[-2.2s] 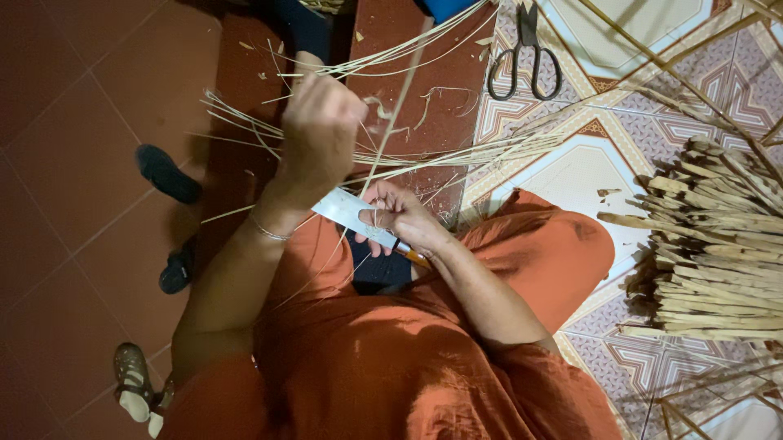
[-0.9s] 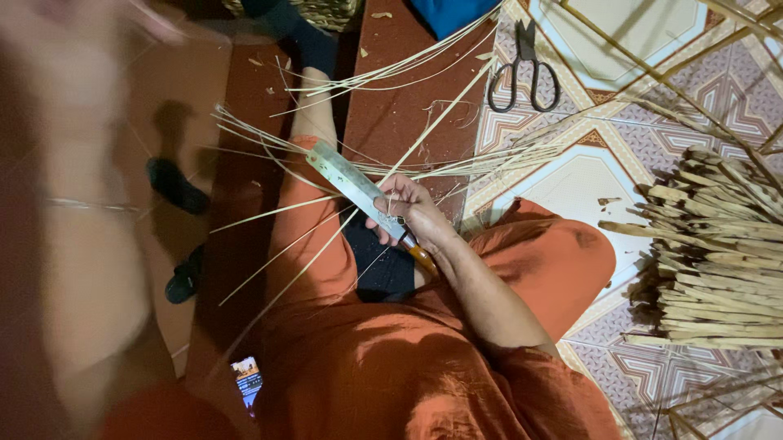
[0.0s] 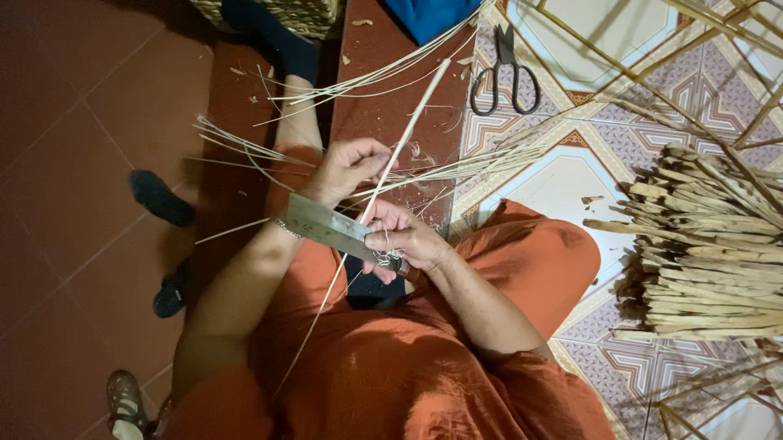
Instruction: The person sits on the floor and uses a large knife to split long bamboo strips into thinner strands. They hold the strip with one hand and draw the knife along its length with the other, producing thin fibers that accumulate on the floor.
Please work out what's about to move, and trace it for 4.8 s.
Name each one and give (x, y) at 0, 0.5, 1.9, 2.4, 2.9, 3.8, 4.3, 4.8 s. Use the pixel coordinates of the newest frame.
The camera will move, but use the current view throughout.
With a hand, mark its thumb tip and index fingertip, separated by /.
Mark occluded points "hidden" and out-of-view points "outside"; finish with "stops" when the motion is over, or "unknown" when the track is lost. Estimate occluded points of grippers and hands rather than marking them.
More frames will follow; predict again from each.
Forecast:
large knife with wooden handle: (345, 236) (379, 183) (358, 192) (377, 174) (387, 171) (499, 123) (353, 203) (446, 141)
long thin bamboo strip: (365, 216) (380, 198) (359, 206) (336, 227) (310, 248) (260, 259) (346, 213) (390, 179)
left hand: (388, 158)/(400, 157) (280, 118)/(283, 111) (358, 204)/(361, 197) (345, 227)/(348, 226) (325, 244)/(330, 247) (273, 254)/(276, 257) (353, 206)/(353, 213) (317, 221)/(323, 222)
right hand: (369, 242)/(360, 229) (393, 197)/(391, 186) (376, 203)/(377, 193) (393, 189)/(398, 181) (405, 188)/(409, 177) (497, 140)/(499, 135) (373, 210)/(369, 196) (452, 157)/(456, 144)

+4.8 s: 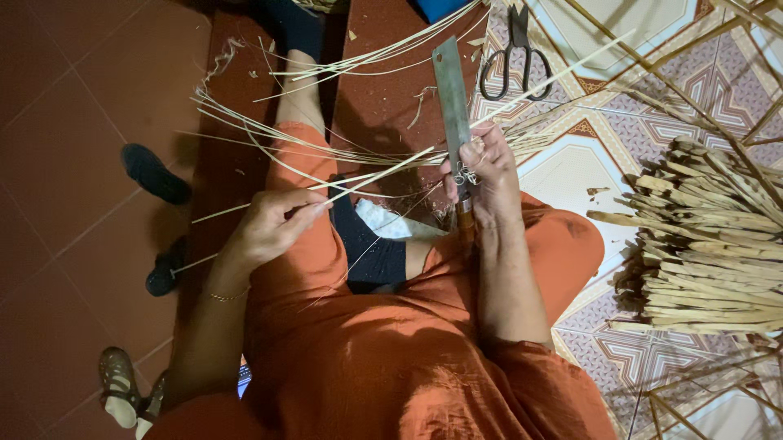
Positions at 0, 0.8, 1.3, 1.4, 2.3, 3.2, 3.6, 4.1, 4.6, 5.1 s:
large knife with wooden handle: (456, 128) (375, 169) (385, 162) (382, 164) (355, 196) (405, 148) (427, 139) (354, 186) (394, 156) (408, 150)
long thin bamboo strip: (398, 166) (415, 162) (410, 165) (409, 164) (406, 168) (416, 164) (395, 182) (387, 176) (393, 180) (368, 198)
left hand: (321, 208)/(327, 209) (348, 209)/(355, 198) (347, 214)/(348, 194) (358, 202)/(351, 192) (357, 206)/(359, 204) (337, 228)/(340, 228) (323, 234)/(326, 234) (361, 209)/(367, 209) (338, 221)/(345, 219) (316, 234)/(323, 229)
right hand: (462, 144)/(467, 132) (396, 185)/(394, 173) (402, 180)/(399, 168) (400, 181)/(398, 169) (377, 204)/(378, 193) (421, 172)/(422, 162) (442, 161)/(450, 152) (377, 198)/(378, 190) (411, 176)/(412, 166) (425, 170)/(430, 160)

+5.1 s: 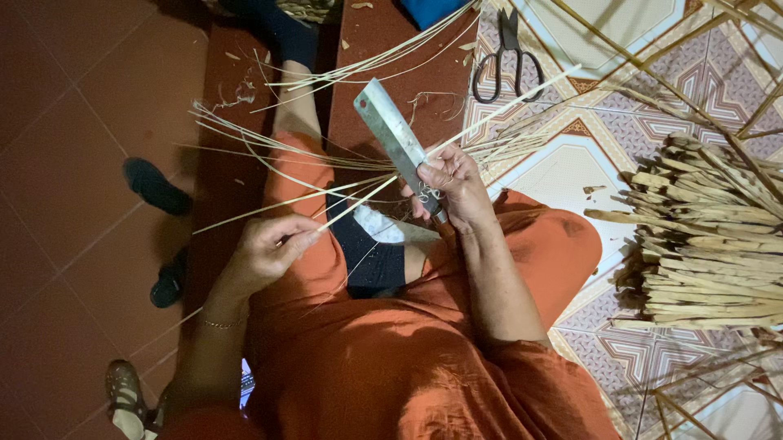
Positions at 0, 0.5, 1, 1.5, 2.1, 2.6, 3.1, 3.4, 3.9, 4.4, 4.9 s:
large knife with wooden handle: (403, 150) (414, 138) (357, 182) (390, 158) (410, 147) (435, 143) (427, 144) (406, 161) (427, 151) (382, 172) (342, 206)
long thin bamboo strip: (365, 199) (322, 212) (317, 224) (301, 240) (262, 275) (233, 275) (258, 190) (202, 191) (266, 182) (386, 137) (399, 151)
left hand: (313, 236)/(321, 231) (283, 239)/(288, 239) (361, 196)/(360, 195) (340, 222)/(345, 219) (302, 249)/(305, 245) (280, 235)/(284, 233) (348, 245)/(347, 238) (312, 188)/(325, 177) (279, 187)/(271, 161) (347, 206)/(354, 199) (343, 225)/(349, 217)
right hand: (420, 170)/(425, 160) (428, 161)/(436, 154) (378, 195)/(379, 188) (408, 178)/(408, 168) (430, 168)/(436, 156) (445, 159)/(438, 136) (436, 153)/(427, 134) (416, 168)/(405, 143) (433, 147)/(427, 127) (403, 180)/(391, 154) (360, 206)/(356, 203)

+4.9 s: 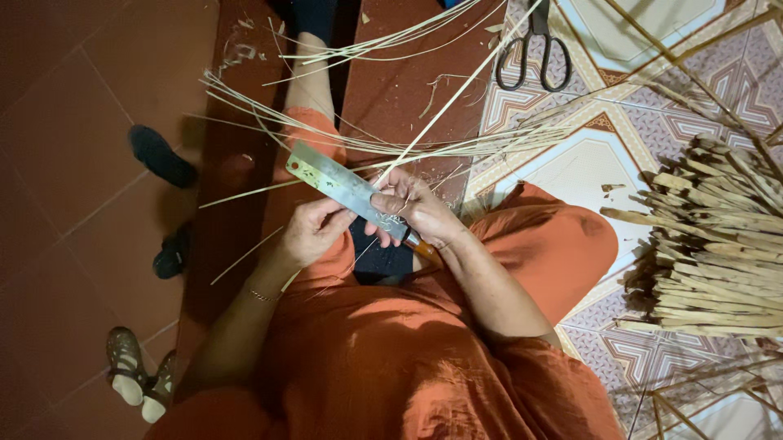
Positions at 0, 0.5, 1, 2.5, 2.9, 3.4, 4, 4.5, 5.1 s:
large knife with wooden handle: (355, 196) (372, 174) (404, 149) (396, 155) (419, 137) (453, 121) (385, 164) (426, 138) (408, 144)
long thin bamboo strip: (416, 142) (409, 156) (416, 163) (417, 161) (425, 159) (414, 166) (426, 154) (400, 179) (343, 217)
left hand: (354, 215)/(360, 207) (339, 232)/(346, 226) (318, 249)/(323, 240) (330, 230)/(335, 226) (313, 234)/(316, 231) (318, 227)/(319, 222) (363, 196)/(368, 187) (334, 219)/(341, 211) (349, 216)/(353, 208)
right hand: (373, 198)/(369, 194) (396, 180)/(395, 179) (423, 163)/(422, 158) (415, 168)/(416, 164) (437, 157)/(439, 151) (467, 138)/(470, 131) (407, 175)/(405, 173) (450, 153)/(451, 148) (430, 164)/(429, 156)

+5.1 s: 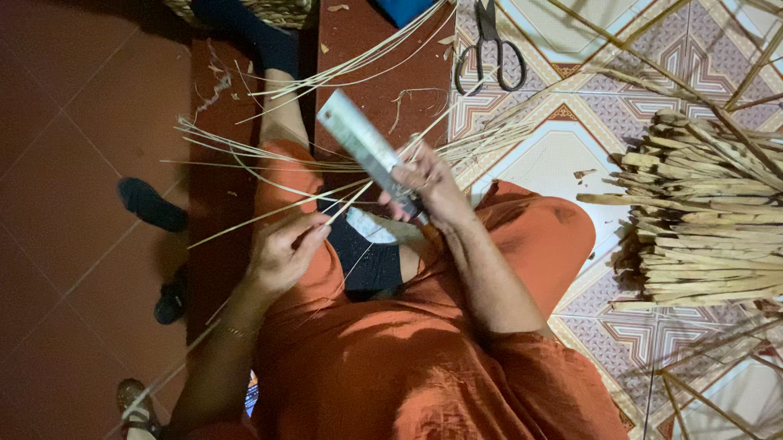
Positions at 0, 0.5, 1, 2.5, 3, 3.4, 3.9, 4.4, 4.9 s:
large knife with wooden handle: (372, 152) (371, 155) (414, 126) (354, 183) (378, 155) (390, 146) (390, 148) (405, 138) (399, 135)
long thin bamboo strip: (318, 230) (312, 236) (279, 254) (360, 189) (402, 157) (392, 166) (393, 167) (377, 178) (347, 194)
left hand: (325, 229)/(328, 221) (319, 229)/(323, 223) (288, 246)/(289, 242) (344, 197)/(346, 194) (339, 207)/(338, 210) (325, 218)/(327, 219) (313, 231)/(314, 231) (289, 241)/(295, 241) (299, 227)/(304, 220)
right hand: (395, 168)/(394, 161) (394, 170)/(393, 166) (432, 144)/(435, 142) (376, 187)/(373, 180) (401, 169)/(398, 162) (408, 163)/(407, 156) (413, 162)/(413, 153) (428, 151)/(429, 144) (419, 151)/(422, 145)

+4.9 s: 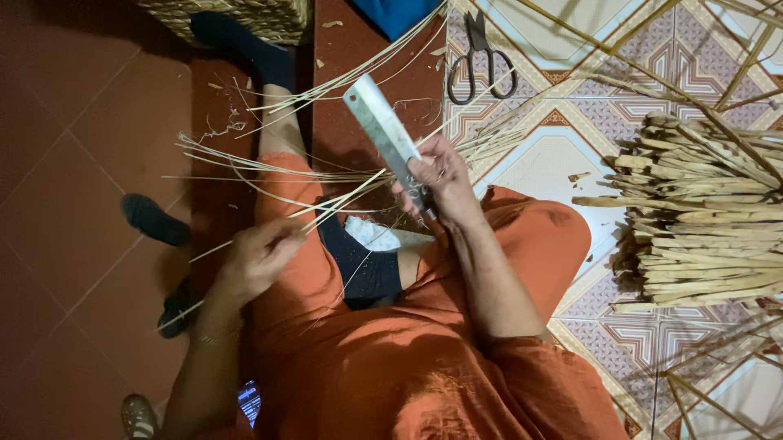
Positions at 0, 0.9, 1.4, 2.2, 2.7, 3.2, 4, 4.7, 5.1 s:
large knife with wooden handle: (391, 144) (422, 129) (432, 130) (470, 117) (341, 195) (368, 162) (394, 143) (367, 161) (383, 155)
long thin bamboo strip: (343, 204) (306, 234) (276, 243) (415, 154) (410, 154) (413, 151) (391, 171) (372, 187) (352, 204)
left hand: (296, 238)/(302, 231) (296, 244)/(300, 243) (298, 221)/(304, 222) (292, 227)/(298, 221) (336, 209)/(335, 216) (332, 219)/(338, 209) (295, 233)/(302, 220) (334, 225)/(338, 213) (299, 246)/(309, 237)
right hand: (411, 159)/(415, 154) (437, 148)/(442, 143) (442, 146)/(439, 144) (476, 127)/(482, 118) (360, 198)/(353, 195) (390, 176)/(389, 172) (412, 159)/(414, 159) (392, 175)/(391, 173) (406, 168)/(405, 166)

